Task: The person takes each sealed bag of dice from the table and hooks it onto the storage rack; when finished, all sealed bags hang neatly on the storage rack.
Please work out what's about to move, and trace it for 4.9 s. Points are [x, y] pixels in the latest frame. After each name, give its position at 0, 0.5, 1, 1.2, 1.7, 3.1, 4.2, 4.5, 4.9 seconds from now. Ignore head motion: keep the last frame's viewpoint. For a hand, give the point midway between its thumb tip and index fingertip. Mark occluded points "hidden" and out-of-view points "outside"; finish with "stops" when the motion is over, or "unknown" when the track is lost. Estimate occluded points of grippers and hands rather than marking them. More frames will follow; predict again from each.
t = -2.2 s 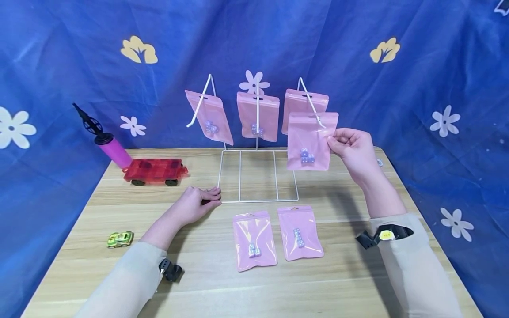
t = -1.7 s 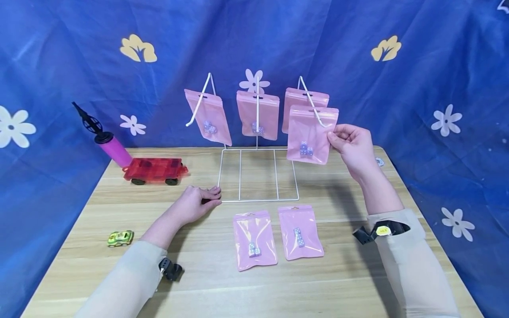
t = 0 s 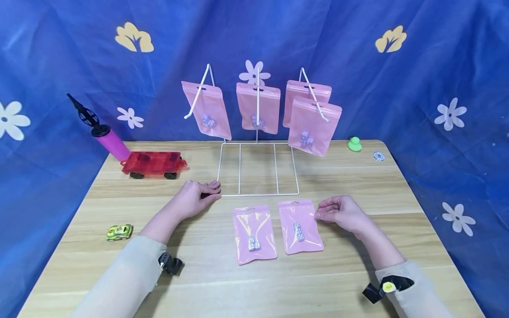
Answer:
pink sealed bag of dice: [300, 227] [300, 227] [302, 222] [302, 222] [300, 211] [260, 152] [258, 132] stops
right hand: [305, 211] [298, 217] [302, 216] [301, 216] [302, 207] [264, 151] [260, 133] stops

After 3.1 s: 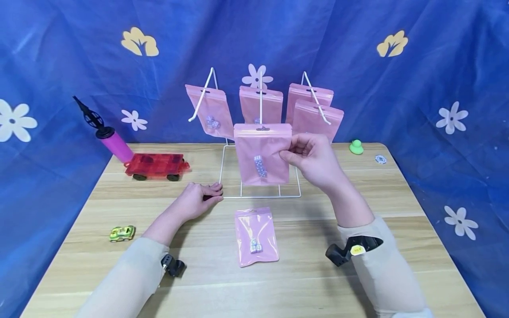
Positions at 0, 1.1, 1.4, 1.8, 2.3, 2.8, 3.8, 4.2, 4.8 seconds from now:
pink sealed bag of dice: [263, 155] [261, 135] [262, 132] stops
right hand: [267, 153] [263, 136] [262, 133] [262, 134] [264, 135] [271, 153] [271, 208] [267, 221] [261, 228]

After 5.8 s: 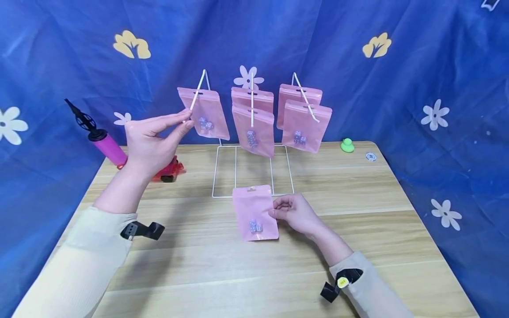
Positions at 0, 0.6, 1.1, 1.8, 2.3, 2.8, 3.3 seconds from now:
pink sealed bag of dice: [256, 213] [267, 187] [267, 164] [228, 153] [198, 151] [191, 144] [196, 138]
left hand: [176, 117] [176, 117] [174, 116] [152, 129] [132, 146] [140, 164] [166, 177]
right hand: [256, 213] [271, 190] [274, 168] [237, 156] [206, 154] [196, 148] [200, 142]

